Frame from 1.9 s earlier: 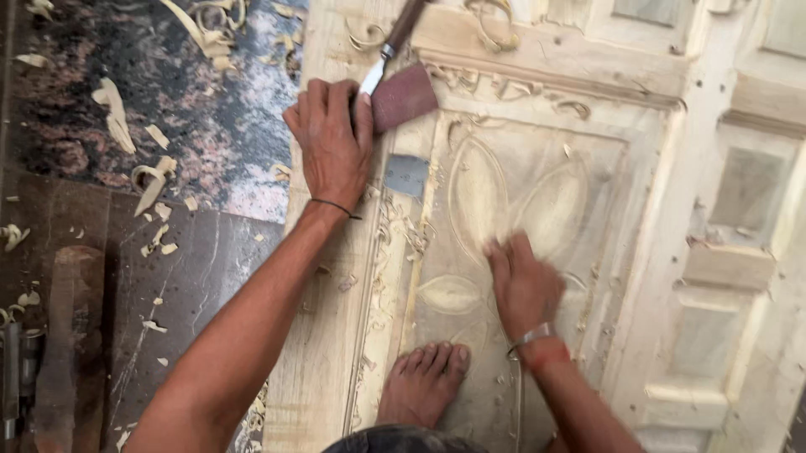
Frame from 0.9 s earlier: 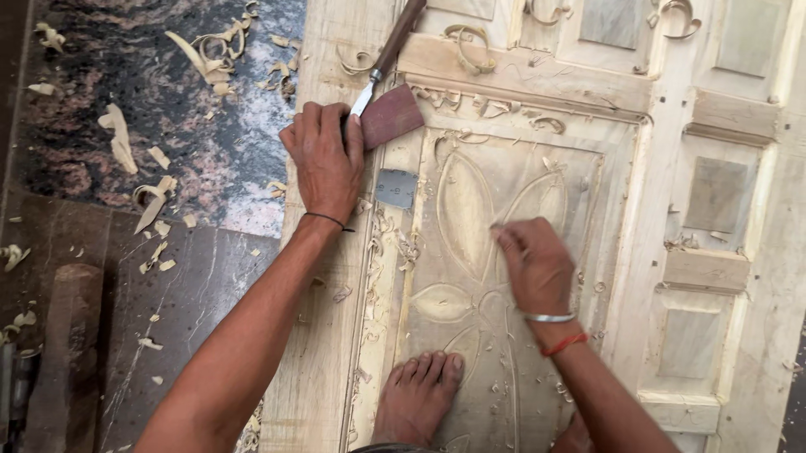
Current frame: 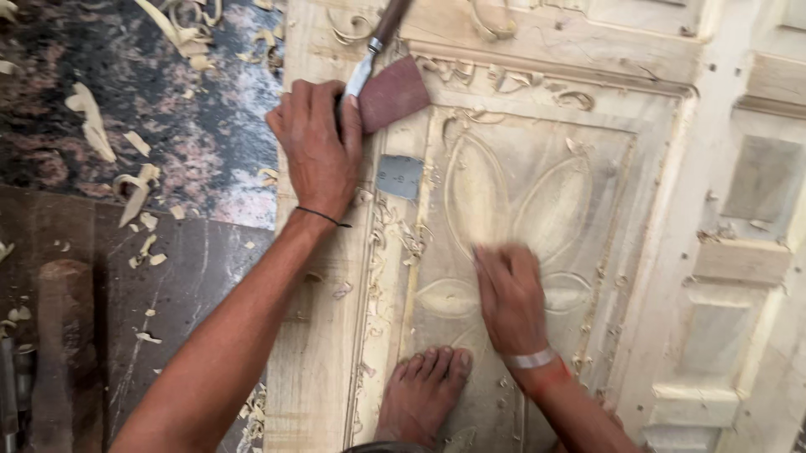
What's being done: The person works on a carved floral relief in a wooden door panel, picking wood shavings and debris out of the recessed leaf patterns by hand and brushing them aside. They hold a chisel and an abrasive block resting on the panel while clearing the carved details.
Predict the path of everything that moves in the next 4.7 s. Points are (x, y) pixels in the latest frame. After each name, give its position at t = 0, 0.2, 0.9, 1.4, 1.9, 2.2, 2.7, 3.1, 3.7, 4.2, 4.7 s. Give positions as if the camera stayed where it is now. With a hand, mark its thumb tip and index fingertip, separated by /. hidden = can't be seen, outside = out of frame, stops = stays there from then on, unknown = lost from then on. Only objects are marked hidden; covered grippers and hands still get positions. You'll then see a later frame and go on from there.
small folded piece of grey sandpaper: (480, 250) (470, 216) (468, 233) (476, 248) (466, 212) (457, 214) (465, 246) (459, 225) (456, 215) (459, 155) (456, 181)
right hand: (475, 255)/(474, 235) (473, 253)/(472, 232) (476, 252)/(470, 240) (479, 251)/(471, 237) (472, 240)/(466, 224) (474, 249)/(466, 227) (470, 247)/(458, 222) (466, 233)/(455, 209) (462, 221)/(454, 191) (459, 200)/(449, 171) (459, 185)/(456, 158)

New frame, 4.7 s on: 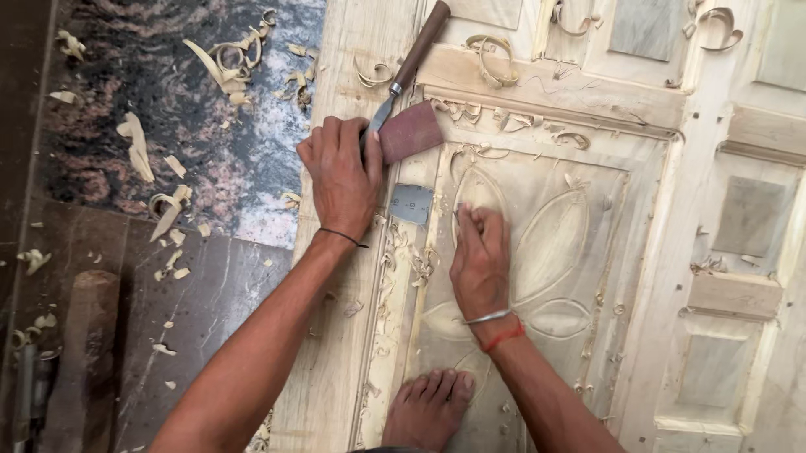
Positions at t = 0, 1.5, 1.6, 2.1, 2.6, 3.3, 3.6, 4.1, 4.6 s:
small folded piece of grey sandpaper: (462, 210) (470, 190) (474, 221) (474, 226) (470, 184) (472, 193) (472, 184) (468, 175) (470, 212)
right hand: (465, 214)/(463, 188) (477, 231)/(471, 206) (478, 236)/(470, 212) (482, 236)/(471, 212) (475, 217)/(469, 195) (474, 212)/(468, 187) (474, 208)/(467, 183) (476, 205)/(468, 182) (478, 215)/(470, 190)

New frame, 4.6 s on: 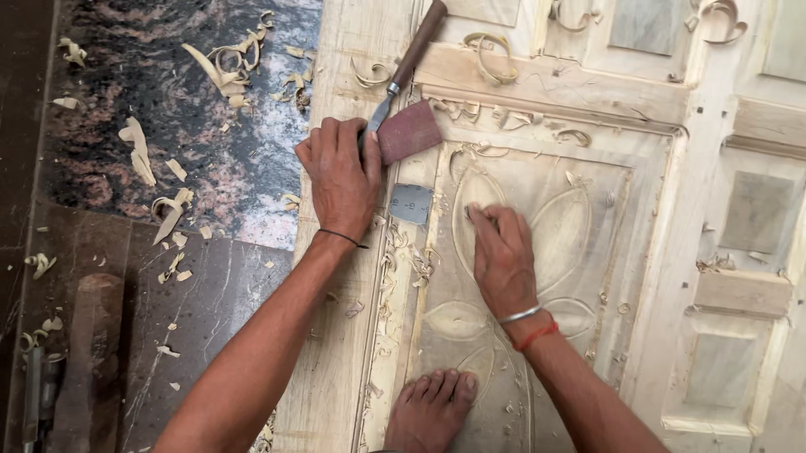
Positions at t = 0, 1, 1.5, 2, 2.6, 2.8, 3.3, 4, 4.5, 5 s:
small folded piece of grey sandpaper: (471, 211) (476, 218) (475, 198) (474, 224) (477, 254) (479, 282) (470, 254) (465, 254) (477, 279) (465, 254)
right hand: (480, 214)/(470, 190) (480, 220)/(473, 197) (481, 227)/(472, 205) (483, 252)/(476, 230) (488, 287)/(476, 263) (489, 291)/(475, 262) (487, 292)/(472, 261) (483, 288)/(468, 260) (485, 290)/(472, 261) (479, 275)/(462, 245)

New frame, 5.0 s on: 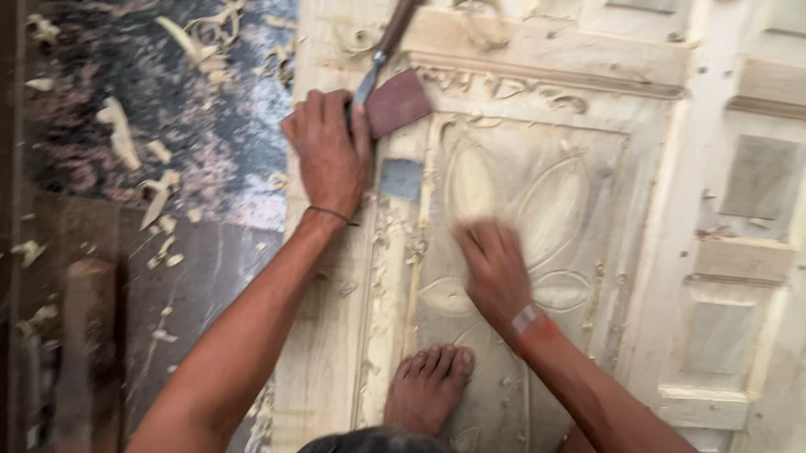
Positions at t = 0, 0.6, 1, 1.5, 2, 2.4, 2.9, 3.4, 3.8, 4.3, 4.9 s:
small folded piece of grey sandpaper: (461, 230) (462, 238) (472, 254) (474, 226) (482, 256) (486, 236) (493, 242) (495, 223) (498, 214) (497, 245) (485, 177)
right hand: (476, 251)/(458, 220) (468, 239)/(456, 213) (482, 257)/(466, 227) (489, 261)/(480, 237) (486, 258)/(479, 236) (495, 252)/(482, 230) (508, 250)/(490, 232) (506, 246)/(486, 229) (509, 245)/(491, 226) (495, 233)/(482, 216) (495, 210)/(480, 196)

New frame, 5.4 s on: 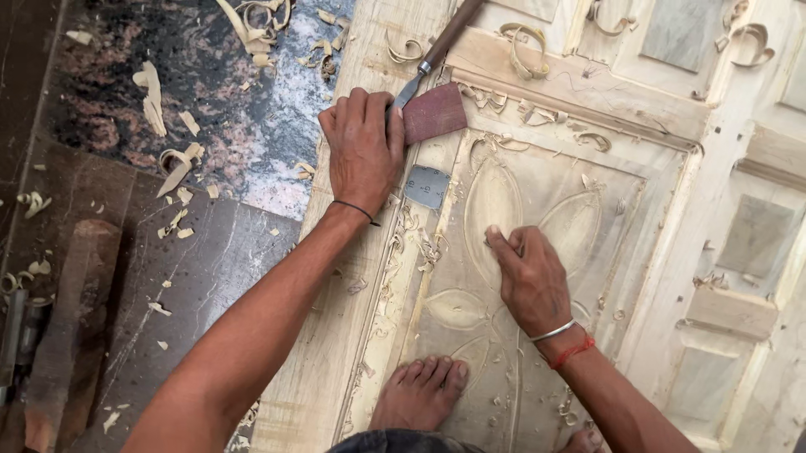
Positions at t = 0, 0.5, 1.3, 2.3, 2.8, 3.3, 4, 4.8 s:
small folded piece of grey sandpaper: (497, 238) (497, 190) (488, 182) (486, 275) (487, 243) (489, 280) (488, 288) (486, 259)
right hand: (500, 227)/(485, 210) (498, 215)/(483, 201) (490, 219)/(483, 198) (492, 268)/(484, 251) (490, 277)/(488, 256) (489, 284)/(488, 256) (489, 300)/(485, 273) (484, 268)/(485, 246)

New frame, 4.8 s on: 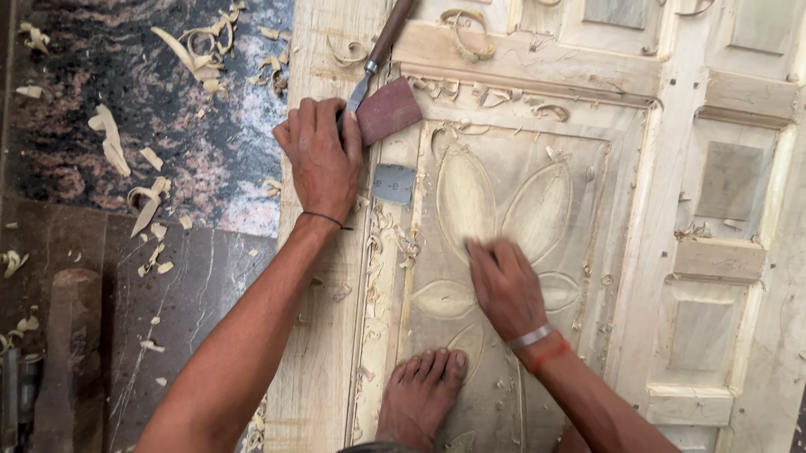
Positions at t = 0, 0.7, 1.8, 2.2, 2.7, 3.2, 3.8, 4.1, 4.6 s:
small folded piece of grey sandpaper: (471, 245) (460, 197) (458, 170) (454, 181) (455, 166) (453, 156) (457, 164) (457, 159) (462, 175)
right hand: (471, 255)/(469, 233) (458, 199)/(455, 183) (459, 190)/(451, 165) (457, 190)/(449, 166) (454, 184)/(449, 165) (455, 180)/(451, 160) (470, 184)/(458, 163) stops

